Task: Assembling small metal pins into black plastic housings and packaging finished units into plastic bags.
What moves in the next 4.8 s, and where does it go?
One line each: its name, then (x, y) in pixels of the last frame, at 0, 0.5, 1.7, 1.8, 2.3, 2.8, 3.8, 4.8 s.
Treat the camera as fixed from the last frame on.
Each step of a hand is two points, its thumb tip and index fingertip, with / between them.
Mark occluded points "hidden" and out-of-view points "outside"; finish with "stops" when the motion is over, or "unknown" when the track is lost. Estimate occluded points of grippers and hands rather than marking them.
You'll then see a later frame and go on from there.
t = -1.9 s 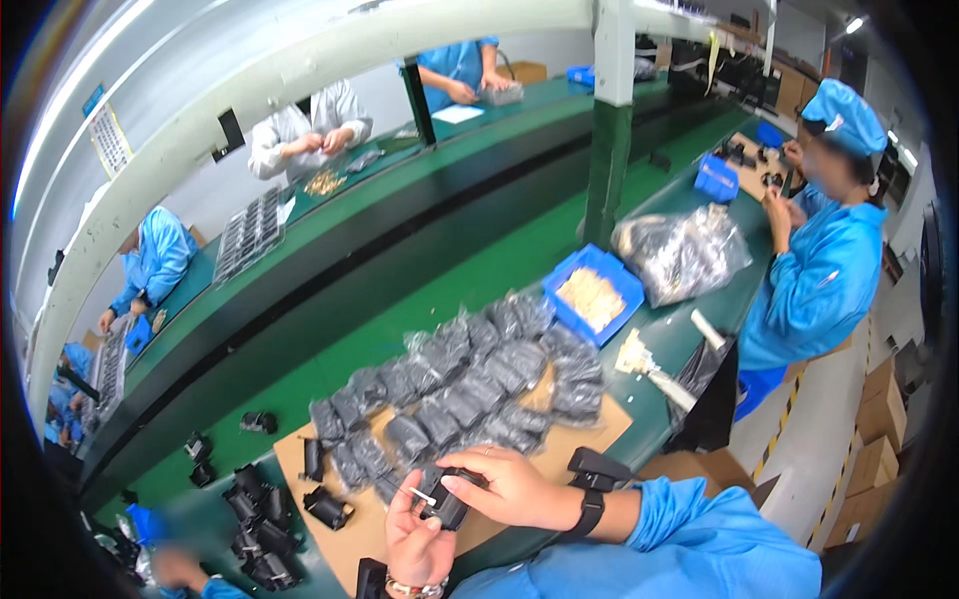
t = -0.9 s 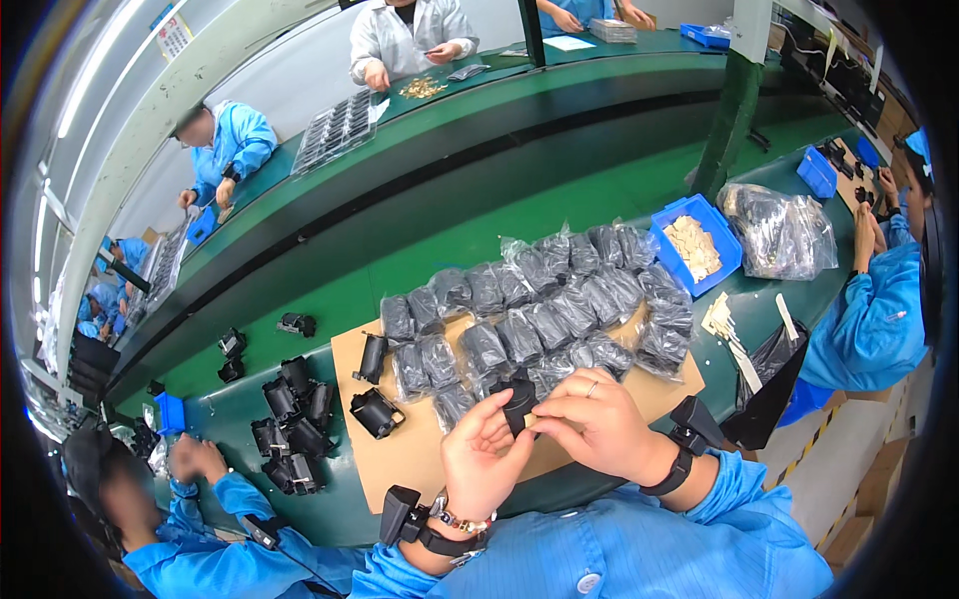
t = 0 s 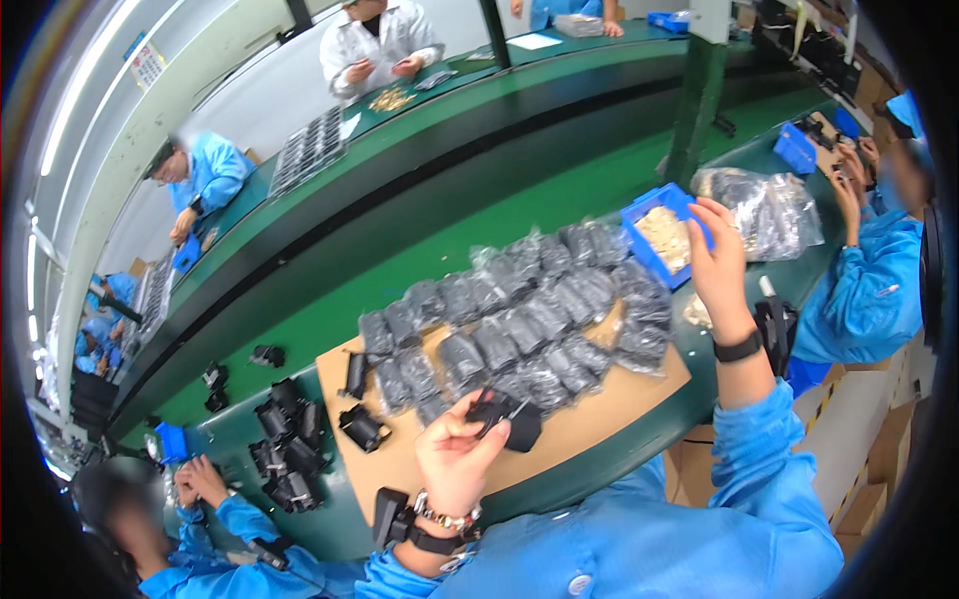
black plastic housing with wire pin: (506, 421) (520, 412) (496, 434) (498, 430) (304, 303) (256, 338) stops
left hand: (503, 431)/(479, 431) (495, 443)/(478, 413) (476, 457)/(469, 436) (478, 457)/(473, 435) (283, 313)/(278, 299) (462, 385)/(462, 359) (618, 447)/(630, 437) (627, 438)/(638, 426)
right hand: (695, 224)/(693, 208) (513, 444)/(506, 381) (494, 449)/(485, 428) (496, 446)/(487, 424) (691, 315)/(699, 297) (697, 307)/(701, 293) (709, 317)/(708, 306) (717, 294)/(713, 290)

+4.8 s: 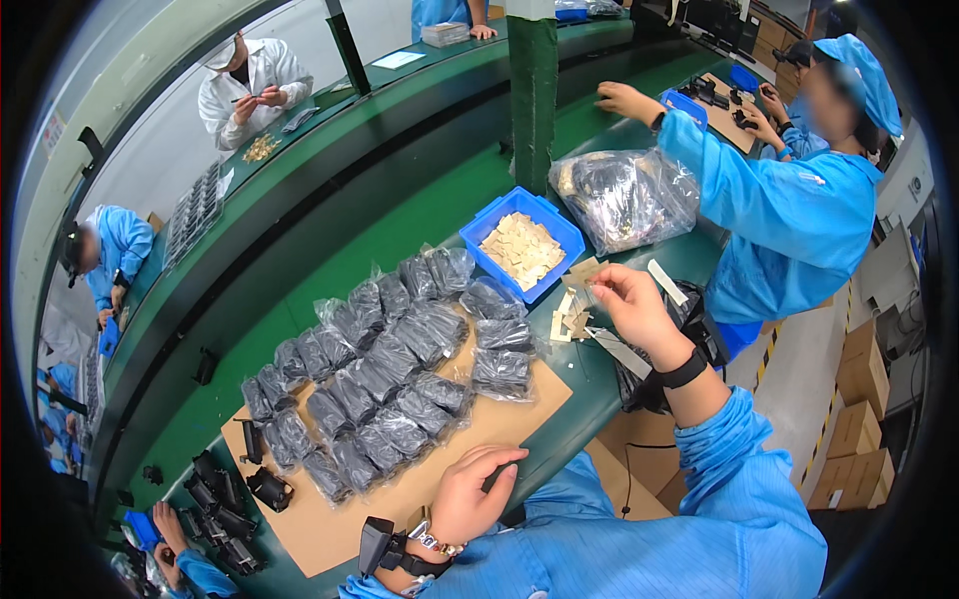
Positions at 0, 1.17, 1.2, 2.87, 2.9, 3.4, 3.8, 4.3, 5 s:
black plastic housing with wire pin: (270, 488) (270, 488) (270, 488) (270, 488) (270, 488) (263, 496) (324, 475) (342, 469) (350, 472)
black adhesive strip with cream backing: (583, 274) (534, 388) (532, 393) (396, 492) (392, 494) (374, 490) hidden hidden hidden
left hand: (511, 468)/(520, 454) (515, 413)/(511, 392) (514, 414)/(511, 395) (385, 510)/(386, 508) (380, 513)/(378, 510) (271, 505)/(257, 495) (339, 511)/(299, 469) (365, 505)/(318, 468) (371, 502)/(329, 470)
right hand: (593, 294)/(589, 290) (543, 404)/(533, 404) (540, 410)/(530, 410) (404, 492)/(404, 496) (402, 493)/(402, 496) (383, 489)/(381, 489) (355, 492)/(352, 494) (373, 490)/(373, 491) (379, 485)/(382, 482)

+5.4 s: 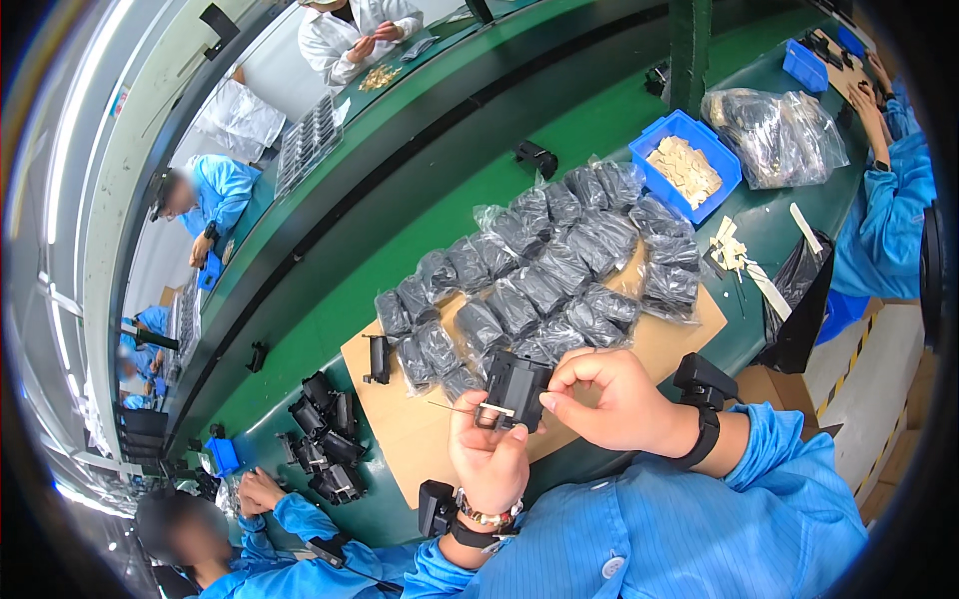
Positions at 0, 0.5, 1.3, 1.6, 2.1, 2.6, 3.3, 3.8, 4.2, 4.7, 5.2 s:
black plastic housing with wire pin: (515, 391) (521, 389) (550, 394) (527, 386) (519, 384) (568, 375) (578, 396) (565, 394) (542, 407) (519, 413) (278, 434)
left hand: (521, 429)/(480, 385) (520, 424)/(485, 383) (532, 425)/(503, 381) (524, 420)/(473, 360) (550, 402)/(506, 353) (588, 389)/(574, 354) (552, 406)/(534, 404) (545, 424)/(518, 376) (522, 429)/(504, 395) (520, 434)/(499, 407) (279, 442)/(266, 443)
right hand: (548, 398)/(553, 402) (554, 397)/(556, 402) (544, 395)/(548, 352) (555, 380)/(555, 361) (557, 402)/(549, 387) (599, 387)/(611, 379) (690, 237)/(684, 220) (559, 420)/(546, 366) (539, 430)/(522, 388) (527, 423)/(513, 401) (690, 323)/(690, 284)

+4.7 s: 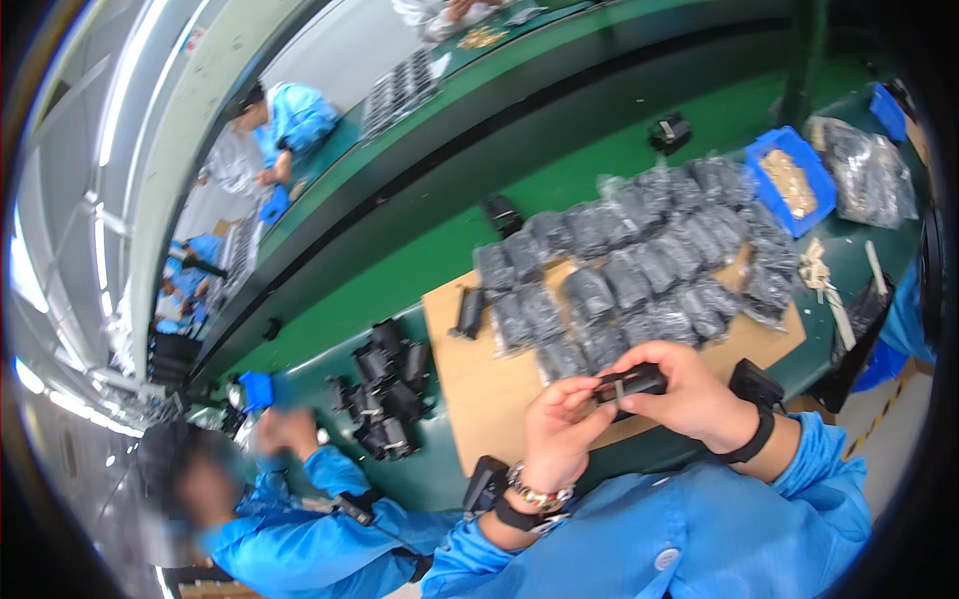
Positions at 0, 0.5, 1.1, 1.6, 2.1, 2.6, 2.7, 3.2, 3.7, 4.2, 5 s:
black plastic housing with wire pin: (632, 386) (333, 376) hidden hidden hidden hidden hidden hidden hidden hidden hidden
black plastic housing with wire pin: (469, 311) (469, 311) (469, 311) (469, 311) (469, 311) (469, 311) (469, 311) (469, 311) (458, 332) (580, 390) (644, 337)
black adhesive strip with cream backing: hidden hidden hidden (816, 270) (737, 346) (808, 193) (794, 213) (675, 343) (649, 368) (639, 358) (690, 345)
left hand: (609, 412)/(596, 380) (331, 385)/(316, 384) (522, 377)/(524, 362) (690, 385)/(703, 374) (721, 354)/(726, 344) (661, 350)/(669, 341) (635, 357)/(652, 347) (565, 351)/(560, 335) (450, 300)/(451, 307) (540, 399)/(537, 341) (622, 383)/(597, 328)
right hand: (622, 401)/(613, 376) (782, 329)/(788, 292) (819, 286)/(825, 268) (814, 284)/(821, 277) (740, 365)/(742, 339) (809, 197)/(807, 186) (786, 218)/(785, 196) (672, 353)/(670, 358) (661, 371)/(661, 376) (645, 371)/(639, 353) (698, 350)/(700, 330)

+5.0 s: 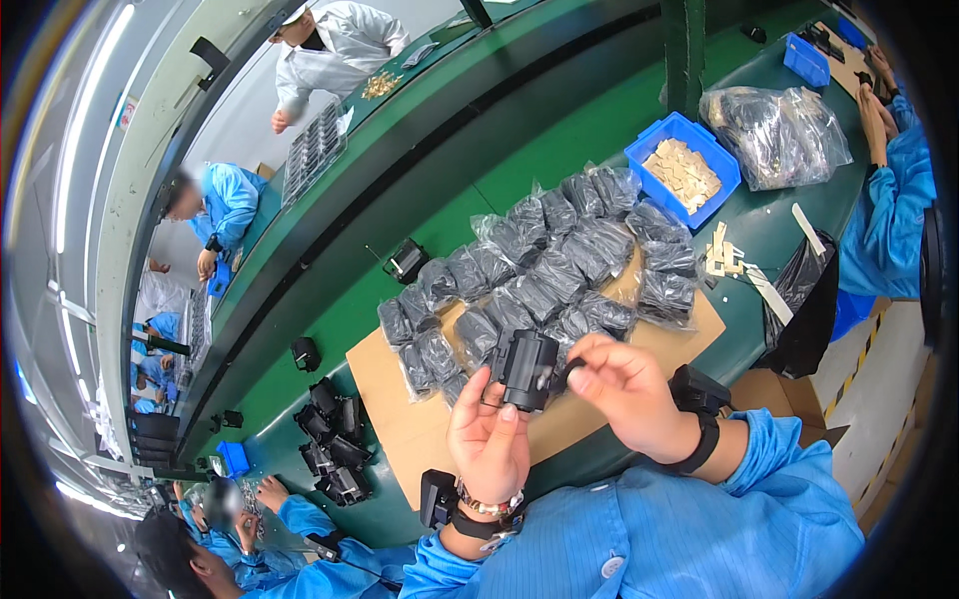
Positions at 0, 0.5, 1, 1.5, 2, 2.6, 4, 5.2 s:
black plastic housing with wire pin: (526, 370) (525, 377) (521, 381) (526, 383) (526, 384) (526, 383) (548, 381) (579, 380)
left hand: (510, 416)/(478, 369) (532, 425)/(488, 377) (527, 419)/(484, 385) (532, 421)/(490, 385) (532, 423)/(491, 385) (528, 418)/(490, 380) (553, 416)/(528, 374) (557, 415)/(532, 362)
right hand: (575, 377)/(575, 356) (551, 402)/(550, 407) (544, 411)/(551, 407) (555, 402)/(560, 395) (554, 398)/(560, 396) (558, 392)/(565, 366) (578, 401)/(582, 392) (574, 416)/(556, 348)

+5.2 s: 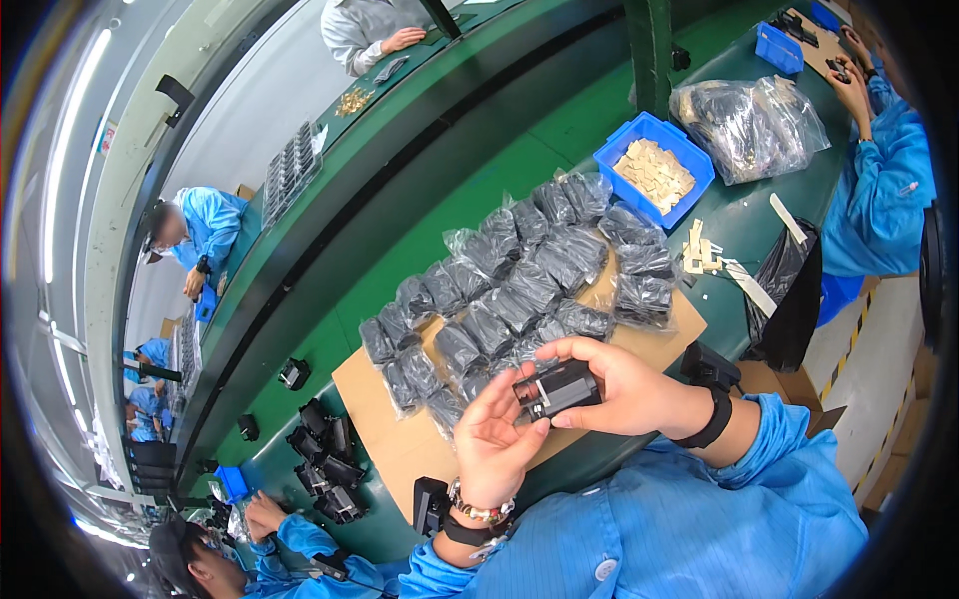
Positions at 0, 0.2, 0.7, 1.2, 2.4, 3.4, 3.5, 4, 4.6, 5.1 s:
black plastic housing with wire pin: (560, 389) (561, 394) (559, 403) (556, 405) (559, 403) (438, 225) stops
left hand: (542, 425)/(513, 374) (545, 432)/(529, 381) (536, 432)/(518, 398) (536, 433)/(520, 407) (518, 409)/(520, 404) (509, 417)/(521, 408) (539, 418)/(552, 410) (564, 396)/(583, 374) outside unknown
right hand: (558, 424)/(535, 358) (559, 430)/(533, 365) (546, 420)/(533, 391) (546, 420)/(536, 398) (559, 413)/(552, 389) (533, 418)/(521, 405) (558, 415)/(548, 409) (668, 277)/(665, 280) (685, 161)/(678, 158) (729, 268)/(724, 252)

